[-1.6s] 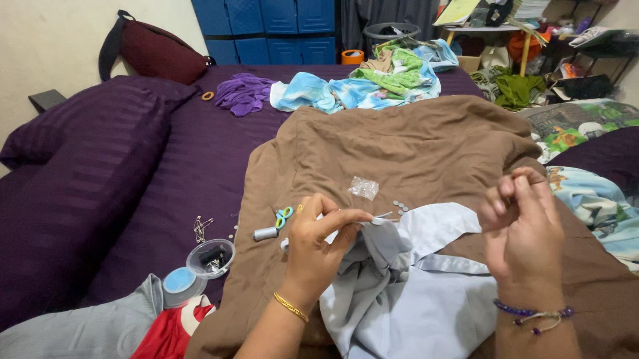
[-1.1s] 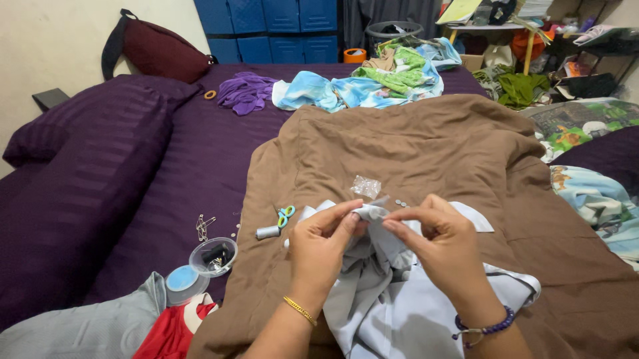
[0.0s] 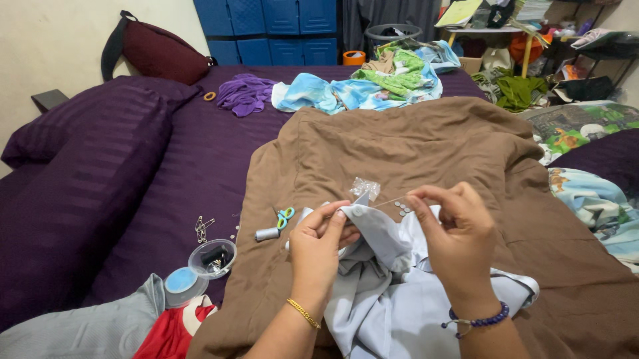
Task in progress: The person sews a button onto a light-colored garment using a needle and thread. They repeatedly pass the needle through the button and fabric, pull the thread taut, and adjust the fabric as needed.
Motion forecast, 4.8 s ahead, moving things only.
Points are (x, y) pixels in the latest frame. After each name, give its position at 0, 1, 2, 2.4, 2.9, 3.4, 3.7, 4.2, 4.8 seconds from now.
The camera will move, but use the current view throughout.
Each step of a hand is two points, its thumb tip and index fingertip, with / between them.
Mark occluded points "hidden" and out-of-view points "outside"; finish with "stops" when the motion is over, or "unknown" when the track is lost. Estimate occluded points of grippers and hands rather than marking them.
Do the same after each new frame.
sewing needle with thread: (401, 198) (397, 208) (381, 224) (382, 227) (383, 221) (381, 218) (378, 220) (373, 223) hidden
left hand: (339, 211)/(348, 204) (360, 219)/(350, 204) (370, 222)/(361, 200) (376, 226)/(371, 202) (377, 227)/(370, 202) (373, 226)/(363, 199) (369, 225)/(358, 197) (368, 226)/(362, 201) (354, 222)/(352, 203)
right hand: (409, 201)/(417, 193) (406, 216)/(395, 185) (389, 230)/(390, 221) (388, 234)/(392, 224) (387, 229)/(395, 212) (393, 223)/(391, 215) (389, 225)/(389, 219) (379, 225)/(381, 214) (379, 228)/(377, 216)

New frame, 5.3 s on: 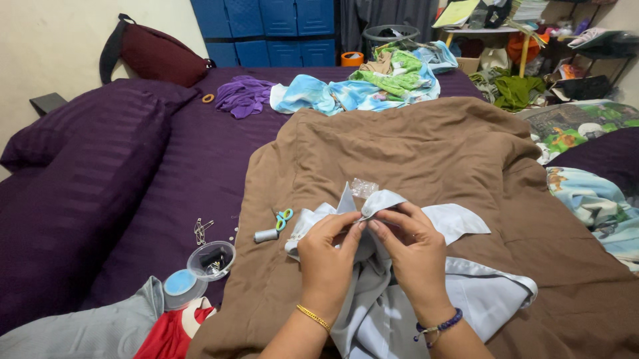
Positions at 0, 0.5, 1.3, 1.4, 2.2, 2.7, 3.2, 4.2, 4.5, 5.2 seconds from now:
sewing needle with thread: hidden hidden (404, 212) (420, 203) (387, 218) (369, 226) (370, 222) (374, 234) (374, 234) (386, 242)
left hand: (362, 225)/(358, 214) (365, 220)/(357, 222) (353, 214)/(347, 211) (354, 213)/(349, 212) (362, 219)/(358, 218) (366, 216)/(357, 216) (367, 212)/(360, 207) (368, 228)/(368, 217) (370, 230)/(368, 219) (369, 220)/(365, 221)
right hand: (374, 224)/(377, 212) (376, 221)/(381, 210) (411, 217)/(408, 217) (443, 210)/(435, 215) (444, 221)/(443, 198) (372, 236)/(382, 219) (372, 231)/(383, 214) (377, 246)/(384, 234) (373, 242)/(379, 239) (392, 260)/(398, 259)

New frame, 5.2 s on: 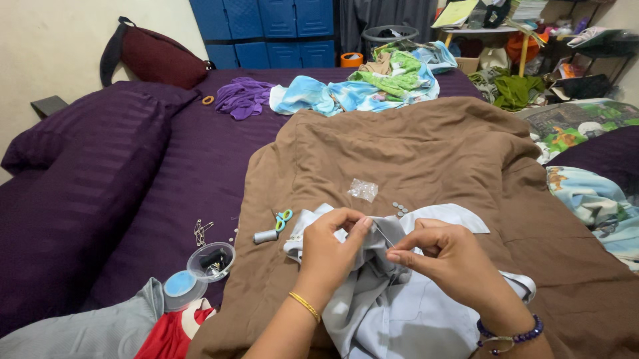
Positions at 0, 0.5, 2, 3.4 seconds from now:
sewing needle with thread: (385, 242) (411, 231) (400, 213) (384, 219)
left hand: (368, 221)/(364, 222) (367, 220)/(370, 227) (391, 242)/(386, 230) (377, 224)/(378, 219)
right hand: (391, 261)/(398, 259) (421, 241)/(414, 228) (417, 211)/(408, 202) (390, 228)/(393, 214)

